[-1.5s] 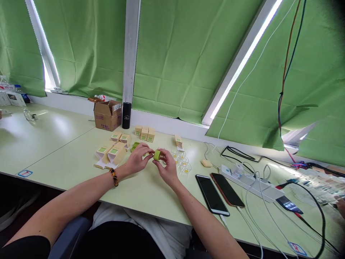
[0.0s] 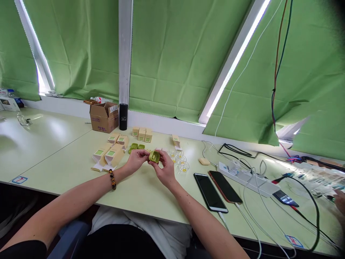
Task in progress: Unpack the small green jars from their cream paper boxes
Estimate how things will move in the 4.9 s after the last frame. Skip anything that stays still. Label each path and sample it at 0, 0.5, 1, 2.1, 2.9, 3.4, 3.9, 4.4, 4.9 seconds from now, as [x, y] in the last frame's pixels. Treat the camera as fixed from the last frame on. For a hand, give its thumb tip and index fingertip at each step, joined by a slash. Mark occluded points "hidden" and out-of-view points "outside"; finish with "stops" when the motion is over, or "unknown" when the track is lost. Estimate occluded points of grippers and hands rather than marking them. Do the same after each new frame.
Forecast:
green square jar shell: [154, 157] [154, 156] [152, 156] [153, 158] [153, 158] [153, 157] [153, 156] [146, 150] [143, 143]
left hand: [153, 156]/[152, 157] [151, 158]/[154, 149] [151, 159]/[153, 152] [150, 160]/[155, 155] [149, 159]/[154, 155] [149, 158]/[153, 154] [149, 157]/[153, 153] [142, 151]/[146, 146] [144, 147]/[141, 139]
right hand: [150, 161]/[154, 151] [153, 162]/[154, 149] [157, 161]/[155, 152] [158, 157]/[155, 161] [156, 158]/[154, 162] [156, 158]/[154, 161] [156, 159]/[154, 162] [153, 162]/[151, 164] [156, 157]/[155, 161]

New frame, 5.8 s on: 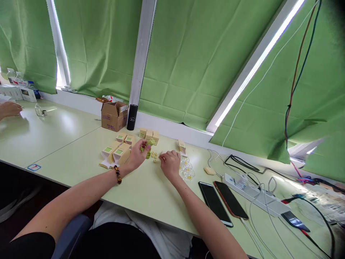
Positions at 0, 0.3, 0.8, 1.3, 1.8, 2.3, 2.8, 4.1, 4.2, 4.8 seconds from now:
green square jar shell: [146, 146] [149, 144] [145, 140] [149, 141] [146, 158] [146, 160] stops
cream paper box with green label: [155, 139] [155, 139] [155, 139] [155, 139] [155, 139] [155, 139] [155, 139] [155, 141] [155, 141] [159, 154]
left hand: [150, 145]/[149, 145] [148, 142]/[149, 145] [142, 140]/[146, 142] [149, 145]/[149, 145] [148, 161]/[146, 164] [146, 164]/[142, 165] [147, 163]/[145, 162] [155, 143]/[158, 139] [156, 143]/[158, 139] [160, 146]/[156, 142]
right hand: [161, 156]/[160, 158] [155, 173]/[153, 174] [152, 176]/[149, 175] [152, 177]/[149, 175] [152, 177]/[149, 175] [152, 177]/[149, 175] [151, 177]/[149, 175] [152, 176]/[149, 174] [151, 177]/[149, 174] [153, 169]/[155, 160]

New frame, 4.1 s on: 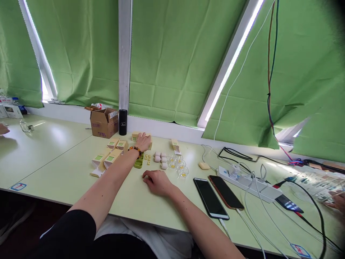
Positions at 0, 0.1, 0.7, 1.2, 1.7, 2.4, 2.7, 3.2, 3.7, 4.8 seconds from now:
cream paper box with green label: [148, 143] [148, 143] [150, 157] [150, 163] [149, 168] [152, 164] [151, 164] [148, 159] [149, 161] [151, 163]
left hand: [149, 145]/[151, 141] [149, 145]/[151, 141] [149, 149]/[146, 145] [146, 155]/[145, 153] [149, 164]/[147, 156] [149, 164]/[148, 155] [147, 163]/[149, 159] [150, 167]/[148, 156] [145, 164]/[149, 156] [148, 167]/[152, 159]
right hand: [146, 180]/[144, 178] [146, 180]/[143, 178] [146, 172]/[148, 163] [147, 175]/[152, 156] [151, 173]/[150, 159] [150, 174]/[158, 154] [148, 173]/[158, 156] [151, 173]/[158, 157] [153, 170]/[156, 156] [154, 170]/[157, 155]

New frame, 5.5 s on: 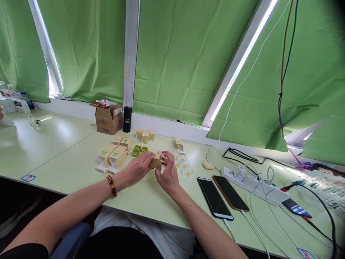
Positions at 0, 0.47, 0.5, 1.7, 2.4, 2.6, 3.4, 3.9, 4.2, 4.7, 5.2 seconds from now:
cream paper box with green label: [155, 160] [151, 157] [151, 157] [151, 155] [150, 154] [150, 154] [145, 145] [149, 145] [152, 153] [159, 154] [156, 154]
green jar in clear holder: hidden hidden hidden [153, 155] [157, 156] [160, 156] [155, 170] stops
left hand: [152, 165]/[156, 156] [151, 163]/[152, 150] [151, 163]/[151, 149] [147, 161]/[155, 148] [143, 160]/[158, 151] [143, 158]/[156, 149] [145, 150]/[139, 136] [143, 148]/[148, 145] [145, 150]/[150, 144] [151, 159]/[155, 147] [153, 161]/[154, 147]
right hand: [161, 166]/[163, 153] [171, 156]/[174, 151] [171, 155]/[175, 151] [164, 165]/[160, 167] [162, 157]/[164, 160] [165, 155]/[166, 158] [158, 166]/[159, 167] [158, 162]/[157, 162] [160, 158]/[156, 156] [164, 155]/[161, 155] [160, 156]/[160, 155]

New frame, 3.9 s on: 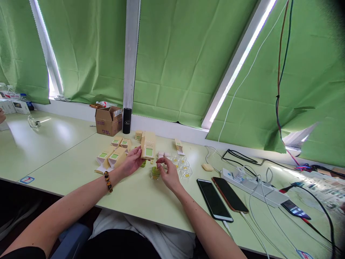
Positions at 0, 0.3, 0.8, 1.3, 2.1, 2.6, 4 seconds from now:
cream paper box with green label: [148, 147] [152, 154] [159, 155] [156, 155] [156, 156] [156, 156] [160, 157]
left hand: [143, 150]/[147, 147] [145, 152]/[150, 146] [151, 161]/[154, 149] [153, 162]/[154, 149] [149, 167]/[153, 151] [148, 160]/[154, 152] [153, 160]/[151, 161]
right hand: [158, 163]/[157, 163] [160, 160]/[156, 157] [164, 157]/[160, 157] [160, 157]/[160, 156] [161, 157]/[159, 157] [161, 157]/[161, 157] [162, 158]/[167, 158]

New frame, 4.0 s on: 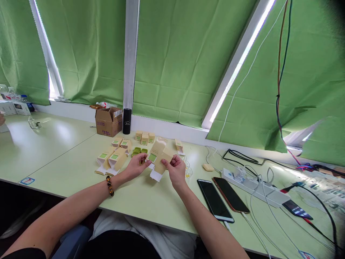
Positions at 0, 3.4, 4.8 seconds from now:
cream paper box with green label: [160, 158] [172, 145] [172, 145]
green jar in clear holder: [156, 173] [156, 173] [157, 158]
right hand: [162, 159]/[167, 158] [167, 161]/[164, 160] [162, 161]/[158, 158]

